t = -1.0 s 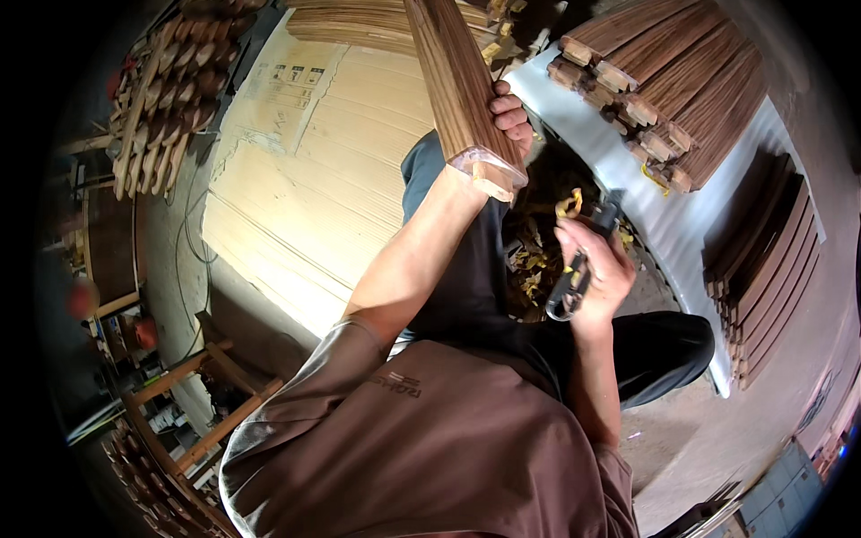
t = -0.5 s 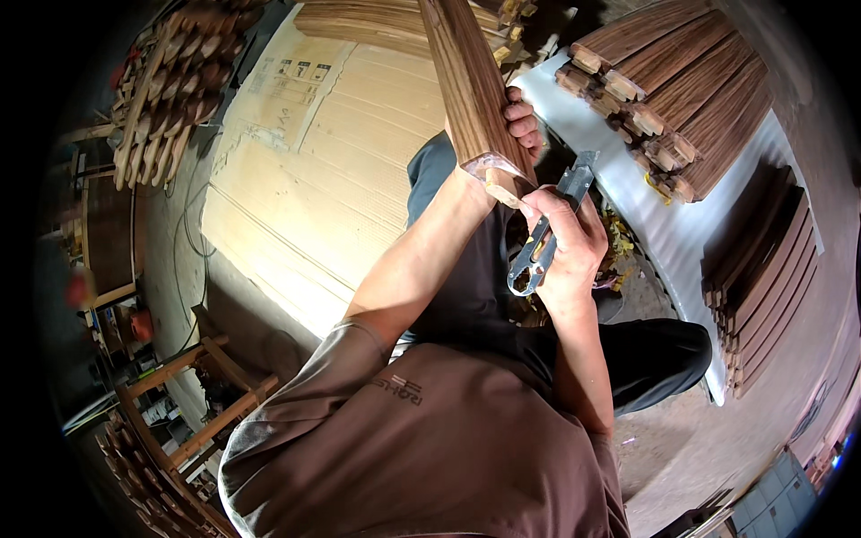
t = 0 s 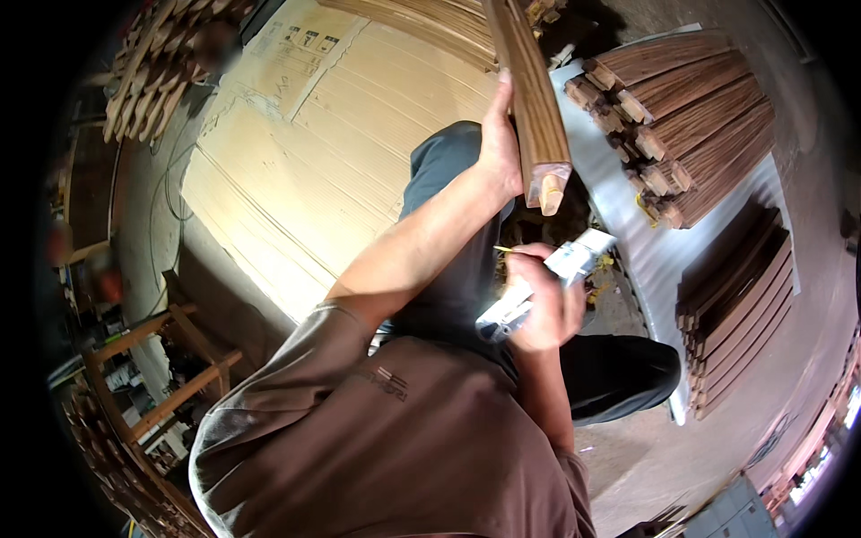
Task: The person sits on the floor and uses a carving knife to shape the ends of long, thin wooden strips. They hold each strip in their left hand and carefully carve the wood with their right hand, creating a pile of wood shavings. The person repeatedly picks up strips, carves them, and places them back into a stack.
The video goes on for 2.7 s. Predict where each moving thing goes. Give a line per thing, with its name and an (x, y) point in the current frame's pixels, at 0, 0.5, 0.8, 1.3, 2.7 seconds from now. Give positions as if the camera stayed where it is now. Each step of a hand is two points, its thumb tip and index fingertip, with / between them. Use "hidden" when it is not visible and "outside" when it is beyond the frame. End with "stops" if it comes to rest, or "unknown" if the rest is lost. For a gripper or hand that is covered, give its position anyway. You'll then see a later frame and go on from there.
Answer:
black and silver utility knife: (545, 285) (595, 250) (602, 246) (593, 207) (601, 244)
left hand: (495, 71)/(551, 103) (553, 85)/(572, 109) (559, 89)/(566, 112) (569, 102)/(566, 115) (475, 67)/(557, 88)
right hand: (527, 257)/(529, 252) (570, 218)/(597, 203) (589, 214)/(601, 204) (583, 224)/(578, 209) (563, 228)/(597, 202)

